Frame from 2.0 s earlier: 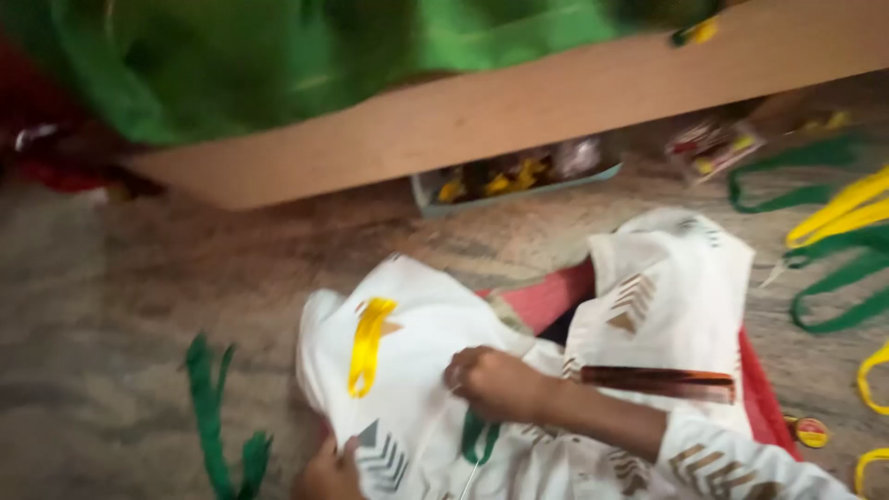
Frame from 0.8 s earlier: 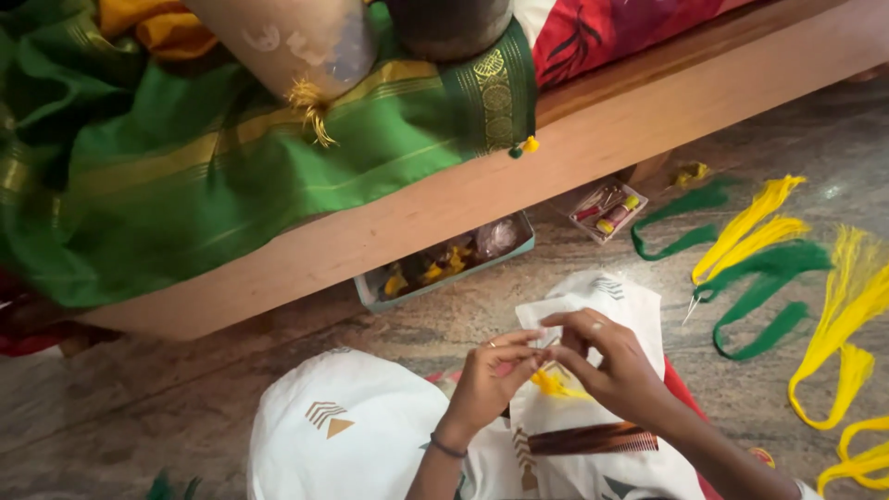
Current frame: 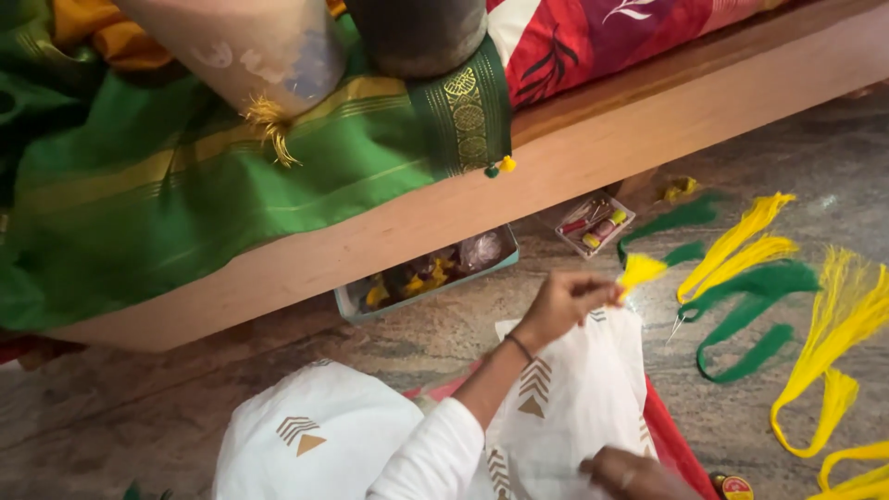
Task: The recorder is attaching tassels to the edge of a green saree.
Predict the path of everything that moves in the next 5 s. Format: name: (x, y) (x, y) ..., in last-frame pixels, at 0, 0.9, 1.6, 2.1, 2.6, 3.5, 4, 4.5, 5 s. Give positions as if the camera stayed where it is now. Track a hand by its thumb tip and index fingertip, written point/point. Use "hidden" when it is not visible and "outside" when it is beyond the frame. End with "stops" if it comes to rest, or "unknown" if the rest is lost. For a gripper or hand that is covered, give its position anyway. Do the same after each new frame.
short yellow thread bundle: (638, 272) (581, 349) (587, 351) (589, 365) (581, 361) (507, 251) (521, 219) (491, 229) (505, 222)
brown comb: hidden (610, 329) (599, 340) (610, 392) (577, 406) (511, 434) stops
left hand: (611, 290)/(617, 288) (551, 386)/(559, 384) (564, 385)/(573, 383) (553, 385)/(562, 378) (542, 385)/(547, 379) (516, 234)/(515, 233) (469, 162)/(469, 166) (463, 162)/(462, 166) (462, 171)/(467, 178)
right hand: (612, 486)/(589, 469) (625, 343)/(629, 355) (613, 370)/(598, 341) (632, 417)/(609, 395) (639, 371)/(647, 367) (521, 227)/(519, 223) (508, 195)/(504, 185) (486, 179)/(484, 175) (491, 189)/(487, 173)

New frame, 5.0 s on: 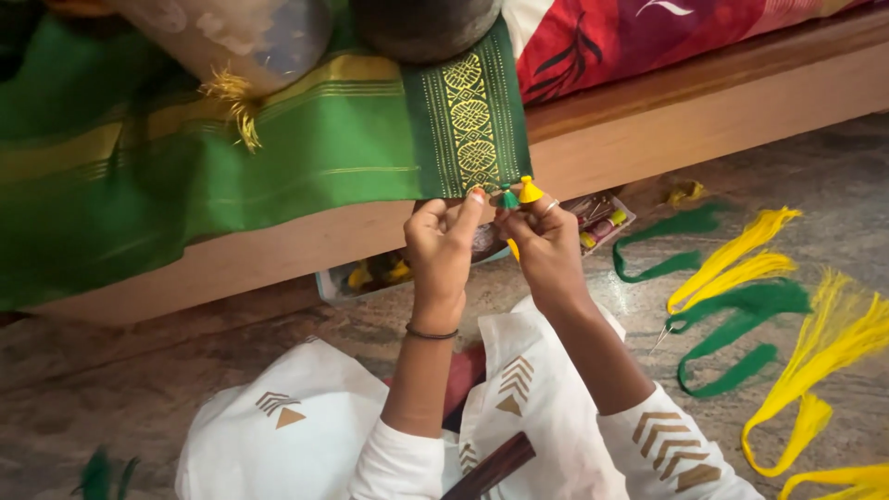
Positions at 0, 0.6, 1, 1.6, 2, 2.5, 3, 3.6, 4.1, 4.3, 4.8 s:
short yellow thread bundle: (514, 249) (496, 260) (500, 270) (495, 262) (489, 266) (502, 253) (484, 251) (493, 255) (484, 252) (475, 258) (491, 243)
green saree with gold border: (243, 174) (247, 175) (247, 178) (247, 178) (244, 177) (249, 177) (245, 176) (250, 173) (228, 175) (218, 178) (213, 176)
left hand: (474, 193)/(479, 201) (475, 202)/(470, 226) (474, 203)/(476, 212) (474, 201)/(481, 212) (472, 202)/(473, 208) (475, 200)/(475, 203) (472, 197)/(467, 201) (472, 202)/(473, 207) (455, 193)/(465, 186) (464, 176)/(469, 187) (460, 223)/(456, 210)
right hand: (504, 213)/(501, 195) (492, 217)/(486, 215) (499, 221)/(495, 213) (489, 218)/(485, 210) (491, 220)/(489, 213) (497, 217)/(497, 205) (492, 219)/(508, 200) (495, 221)/(496, 202) (481, 208)/(479, 193) (468, 216)/(464, 204) (492, 196)/(490, 187)

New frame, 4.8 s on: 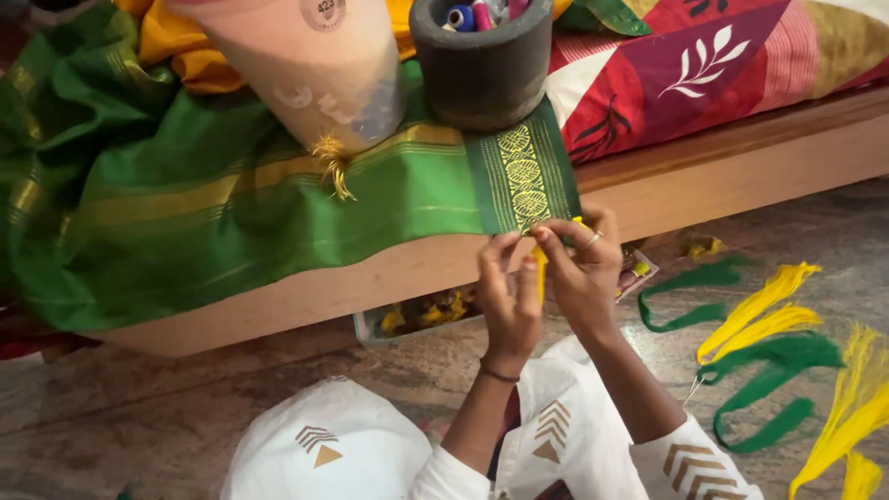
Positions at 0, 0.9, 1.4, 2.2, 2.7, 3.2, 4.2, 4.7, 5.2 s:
short yellow thread bundle: (540, 272) (540, 270) (528, 267) (557, 152) (554, 277) (533, 281) (523, 289) (531, 257) (525, 271)
brown comb: (541, 490) (541, 490) (541, 490) (541, 490) (541, 490) (541, 490) (541, 490) (551, 416) (559, 351)
left hand: (518, 253)/(511, 243) (536, 227)/(550, 228) (524, 227)/(543, 226) (538, 233)/(553, 230) (524, 243)/(509, 240) (524, 248)/(509, 257) (528, 235)/(535, 253) (527, 232)/(536, 245) (517, 234)/(530, 240)
right hand: (541, 232)/(540, 225) (557, 192)/(558, 189) (549, 171)/(552, 173) (600, 23)/(593, 39) (596, 292)/(588, 294) (552, 257)/(540, 271) (530, 256)/(520, 256) (525, 479)/(533, 476) (577, 370)/(554, 356)

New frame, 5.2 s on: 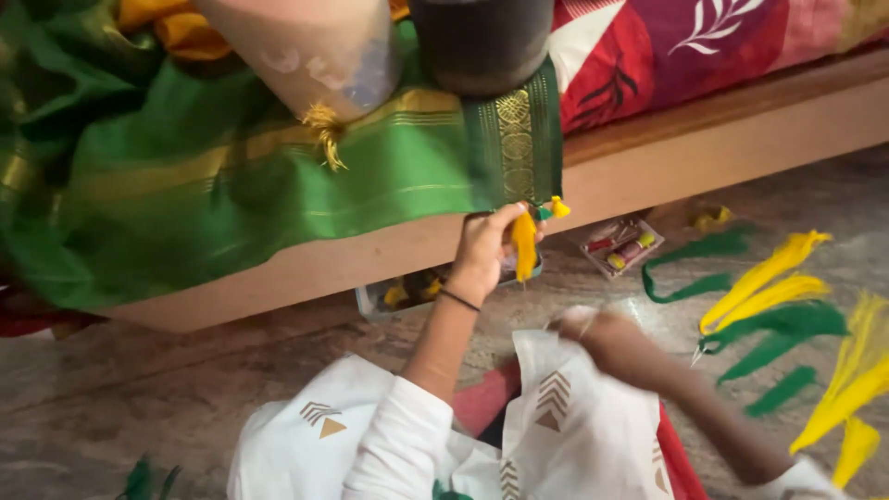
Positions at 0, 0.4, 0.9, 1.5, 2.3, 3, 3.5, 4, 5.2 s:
short yellow thread bundle: (524, 244) (525, 253) (525, 246) (535, 237) (535, 230) (539, 247) (543, 219) (546, 209) (532, 215)
brown comb: (558, 326) (549, 245) (556, 220) (593, 230) (565, 446) stops
green saree with gold border: (299, 187) (300, 189) (296, 189) (306, 188) (305, 177) (299, 187) (311, 179) (316, 180) (308, 168)
left hand: (515, 207)/(529, 213) (519, 209)/(528, 212) (520, 210)/(528, 212) (532, 219)/(538, 214) (539, 227)/(548, 229) (533, 219)/(544, 218) (545, 214)/(548, 215) (547, 225)/(535, 219) (537, 207)/(538, 208)
right hand: (577, 345)/(553, 330) (597, 256)/(563, 232) (596, 251)/(573, 209) (595, 229)/(579, 233) (578, 296)/(562, 272) (545, 234)/(535, 241) (582, 226)/(588, 205) (348, 109)/(342, 95) unknown

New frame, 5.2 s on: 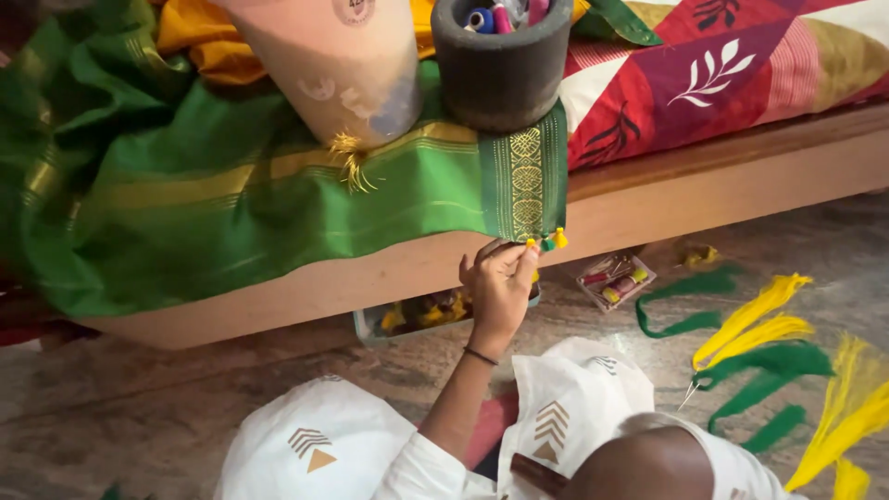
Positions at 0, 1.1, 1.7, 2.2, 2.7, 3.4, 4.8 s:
short yellow thread bundle: (532, 257) (531, 262) (527, 265) (529, 285) (526, 285) (517, 268) (511, 287)
green saree with gold border: (320, 201) (316, 208) (308, 212) (308, 215) (312, 211) (305, 212) (303, 218)
left hand: (537, 250)/(538, 250) (534, 256)/(532, 255) (531, 257)/(531, 256) (528, 257)/(534, 257) (525, 259)/(536, 262) (522, 259)/(529, 265) (509, 262)/(519, 260)

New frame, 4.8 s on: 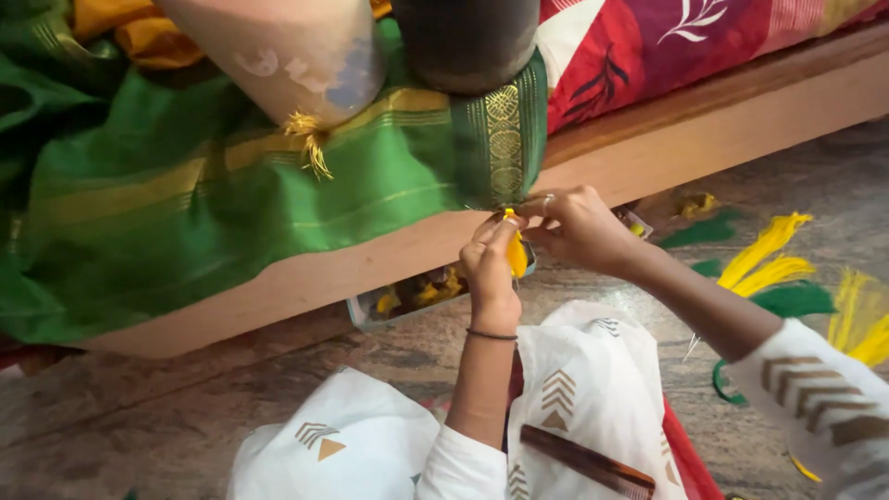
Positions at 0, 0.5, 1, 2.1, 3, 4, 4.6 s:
short yellow thread bundle: (515, 249) (511, 233) (503, 236) (517, 245) (528, 210) (543, 245) (545, 237)
green saree with gold border: (285, 199) (282, 199) (283, 194) (303, 200) (277, 190) (290, 195) (293, 189)
left hand: (511, 222)/(522, 219) (512, 224)/(521, 227) (511, 221)/(509, 217) (519, 224)/(513, 221) (531, 221)/(523, 215) (539, 214)/(538, 223) (563, 221)/(545, 220)
right hand: (528, 228)/(517, 214) (522, 216)/(517, 211) (523, 222)/(505, 207) (504, 210)/(503, 206) (553, 236)/(541, 215) (555, 205)/(545, 207) (551, 195)/(546, 199)

